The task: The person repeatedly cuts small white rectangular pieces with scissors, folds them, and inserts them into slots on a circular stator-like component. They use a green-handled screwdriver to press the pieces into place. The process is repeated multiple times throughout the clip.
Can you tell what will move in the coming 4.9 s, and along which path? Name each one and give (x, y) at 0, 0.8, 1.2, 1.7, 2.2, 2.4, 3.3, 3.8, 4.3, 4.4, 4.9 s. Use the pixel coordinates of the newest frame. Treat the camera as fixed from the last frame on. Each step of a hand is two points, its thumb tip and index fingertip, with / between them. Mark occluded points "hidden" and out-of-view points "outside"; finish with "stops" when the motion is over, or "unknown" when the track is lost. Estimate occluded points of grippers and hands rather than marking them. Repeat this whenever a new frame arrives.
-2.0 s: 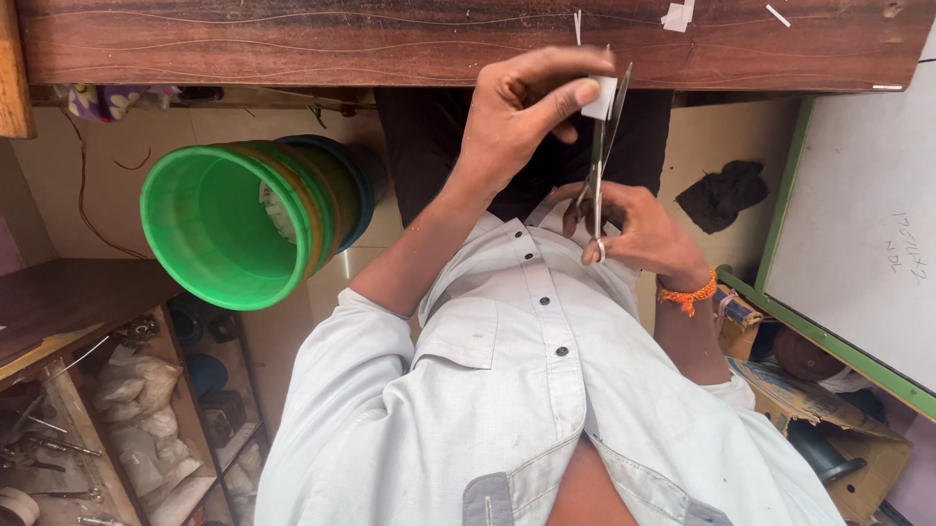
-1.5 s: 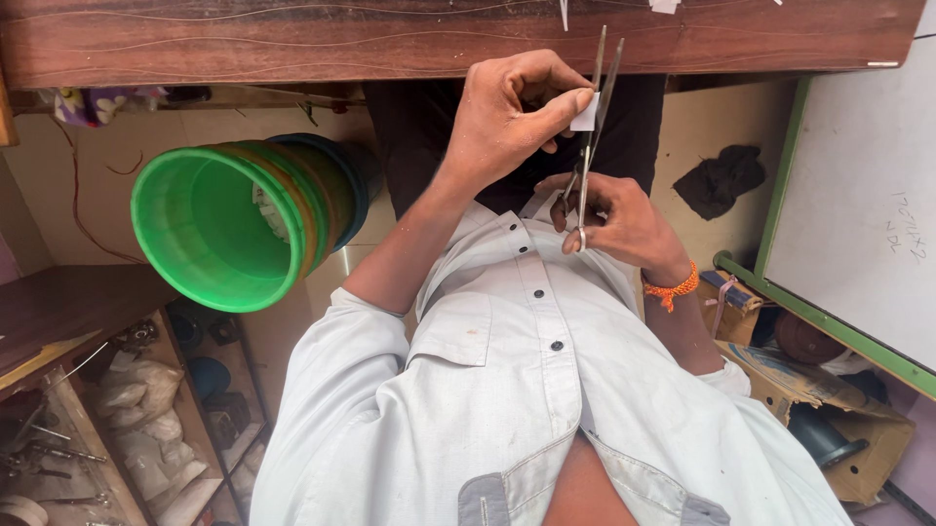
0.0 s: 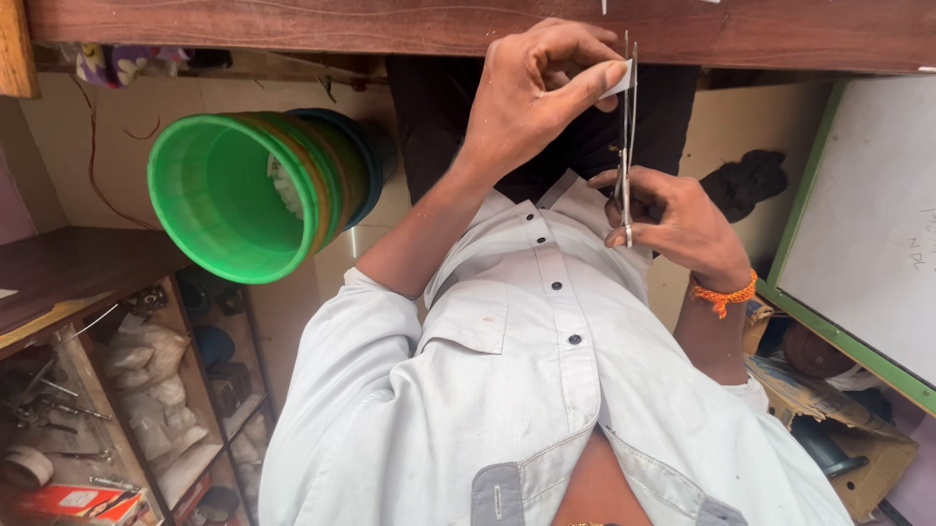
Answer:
metal scissors: (626, 149) (616, 160) (613, 161) (627, 157) outside outside outside stops
small white paper piece: (619, 79) (602, 84) (604, 86) (612, 93) (569, 103) (574, 112) (601, 106) (595, 91) (613, 98) (609, 104) (611, 110)
left hand: (617, 70)/(617, 64) (602, 69)/(598, 72) (611, 68)/(607, 72) (617, 79)/(609, 83) (563, 94)/(563, 97) (572, 106)/(570, 104) (596, 98)/(593, 96) (590, 88)/(591, 83) (606, 95)/(605, 90) (610, 98)/(609, 96) (601, 106)/(603, 102)
right hand: (602, 245)/(595, 188) (603, 254)/(605, 225) (594, 257)/(596, 228) (613, 246)/(610, 223) (857, 108)/(916, 51) (913, 27)/outside (607, 101)/(607, 90) (600, 98)/(603, 82) (618, 95)/(621, 89) (617, 101)/(620, 102) (622, 103)/(619, 90)

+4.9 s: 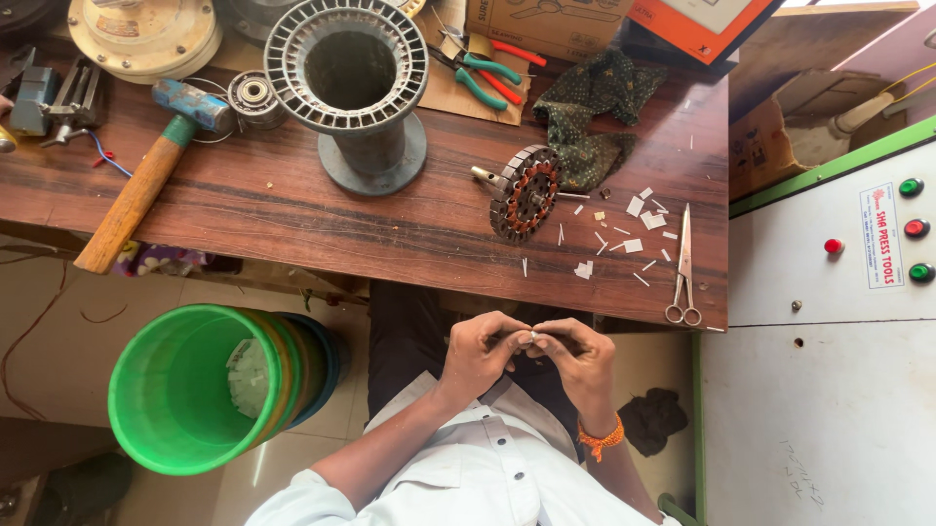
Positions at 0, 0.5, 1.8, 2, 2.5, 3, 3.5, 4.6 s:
left hand: (526, 334)/(527, 332) (530, 325)/(526, 318) (531, 325)/(533, 319) (527, 332)/(529, 326) (520, 338)/(516, 336) (527, 344)/(525, 340) (528, 339)/(523, 334) (534, 358)/(536, 336)
right hand: (539, 334)/(537, 327) (537, 324)/(534, 318) (547, 326)/(549, 322) (540, 331)/(544, 323) (522, 342)/(529, 342) (538, 339)/(535, 330) (533, 334)/(531, 329) (544, 339)/(545, 335)

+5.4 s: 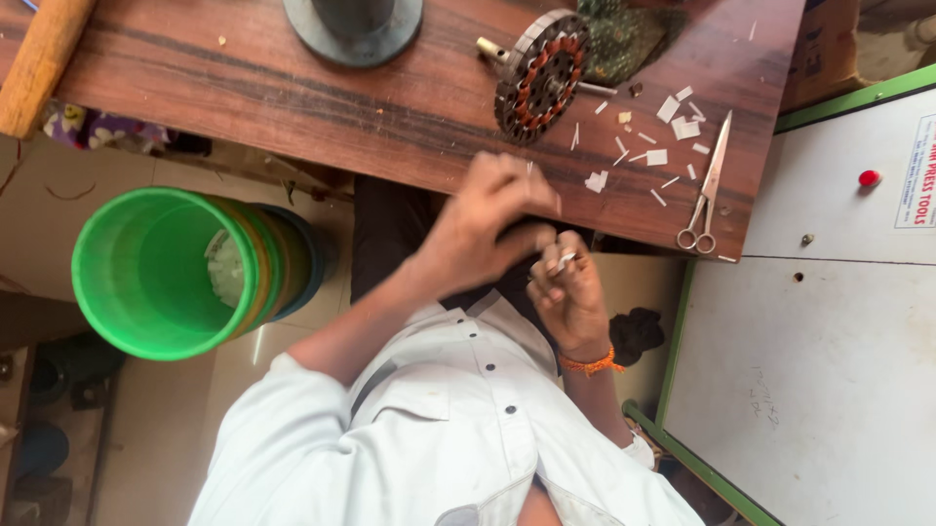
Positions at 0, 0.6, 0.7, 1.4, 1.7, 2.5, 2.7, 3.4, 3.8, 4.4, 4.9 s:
small white paper piece: (565, 262) (587, 253) (582, 242) (535, 207) (535, 202) (548, 205) (556, 219) (600, 163) (587, 170) (584, 177) (599, 187)
round stator with copper coils: (541, 76) (516, 138) (522, 161) (522, 168) (530, 172) (547, 167) (554, 172) (572, 158) (578, 152) (571, 163) (592, 172)
left hand: (543, 226)/(536, 205) (499, 149)/(512, 86) (501, 169)/(520, 122) (520, 190)/(520, 152) (523, 187)/(524, 149) (540, 180)/(549, 152) (543, 189)/(558, 158) (550, 164)/(576, 138) (558, 162)/(582, 132) (556, 187)/(576, 144) (572, 194)/(586, 155)
right hand: (569, 264)/(560, 258) (590, 248)/(597, 241) (584, 236)/(592, 235) (542, 202)/(547, 207) (543, 195)/(551, 202) (557, 190)/(567, 191) (561, 215)/(574, 202) (607, 160)/(618, 160) (602, 166)/(595, 162) (593, 173)/(602, 175) (595, 187)/(607, 188)

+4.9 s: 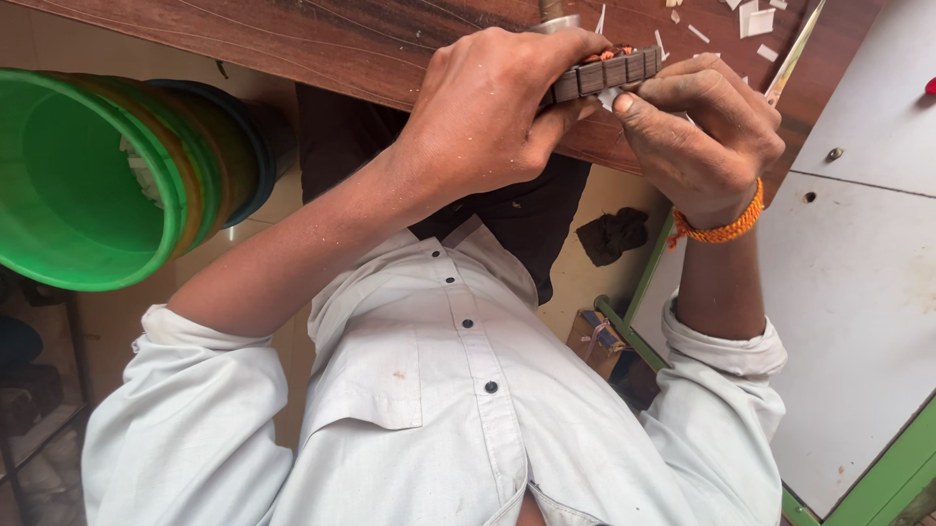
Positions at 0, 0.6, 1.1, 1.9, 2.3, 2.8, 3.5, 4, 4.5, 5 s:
small white paper piece: (610, 98) (653, 94) (627, 112) (620, 102) (632, 91) (638, 93) (641, 83) (646, 75) (649, 63) (685, 51)
round stator with copper coils: (603, 73) (619, 78) (587, 79) (611, 75) (628, 67) (629, 67) (636, 61) (641, 50) (643, 46) (573, 31)
left hand: (571, 104)/(598, 47) (591, 106)/(605, 58) (569, 102)/(588, 54) (574, 98)/(607, 49) (599, 88)/(615, 50) (583, 89)/(616, 48) (596, 89)/(602, 59) (604, 82)/(602, 58) (619, 75)/(608, 49) (571, 57)/outside
right hand: (604, 96)/(621, 102) (663, 86)/(672, 99) (630, 97)/(648, 108) (623, 87)/(635, 99) (635, 78)/(648, 90) (647, 78)/(659, 91) (652, 72)/(658, 82) (646, 74)/(648, 79) (649, 70)/(649, 72) (695, 53)/(705, 49)

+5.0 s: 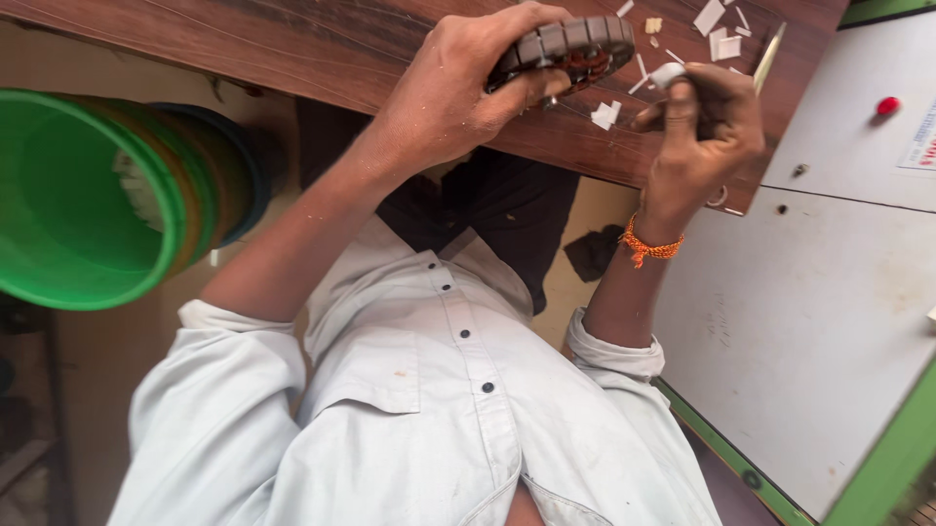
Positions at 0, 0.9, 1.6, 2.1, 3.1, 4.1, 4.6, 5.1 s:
small white paper piece: (667, 75) hidden hidden hidden hidden hidden hidden (617, 66)
round stator with copper coils: (563, 56) (519, 32) (522, 34) (541, 26) (543, 58) (455, 43) (423, 38) (443, 61)
green-handled screwdriver: hidden outside outside outside (705, 39) hidden hidden hidden
left hand: (562, 80)/(569, 26) (508, 49)/outside (524, 42)/outside (548, 24)/outside (535, 57)/(527, 19) unknown
right hand: (676, 76)/(685, 73) outside outside outside (688, 45)/outside unknown

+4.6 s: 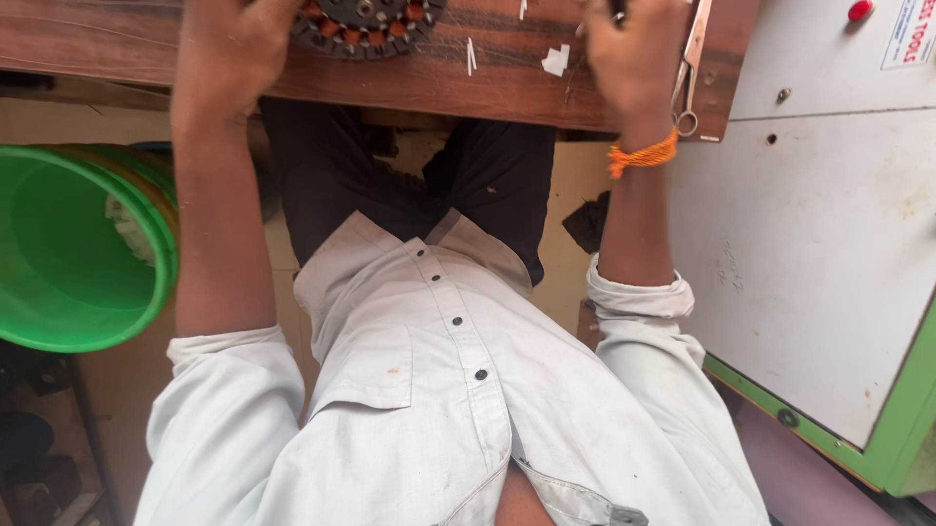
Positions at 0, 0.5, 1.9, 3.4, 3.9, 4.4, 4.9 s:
metal scissors: (693, 51) (693, 51) (675, 145) (613, 131) (553, 155) (492, 188) (497, 201)
small white paper piece: hidden (561, 10) (527, 97) (480, 82) (486, 136) stops
left hand: outside outside (518, 90)/(530, 88) (480, 96)/(481, 72) (478, 122)/(490, 110) (484, 123)/(486, 123) (482, 119)/(484, 122)
right hand: outside/(594, 2) (561, 2)/outside (630, 180)/(646, 146) (516, 192)/(526, 138) (499, 258)/(485, 186) (473, 296)/(458, 233) (481, 295)/(475, 262)

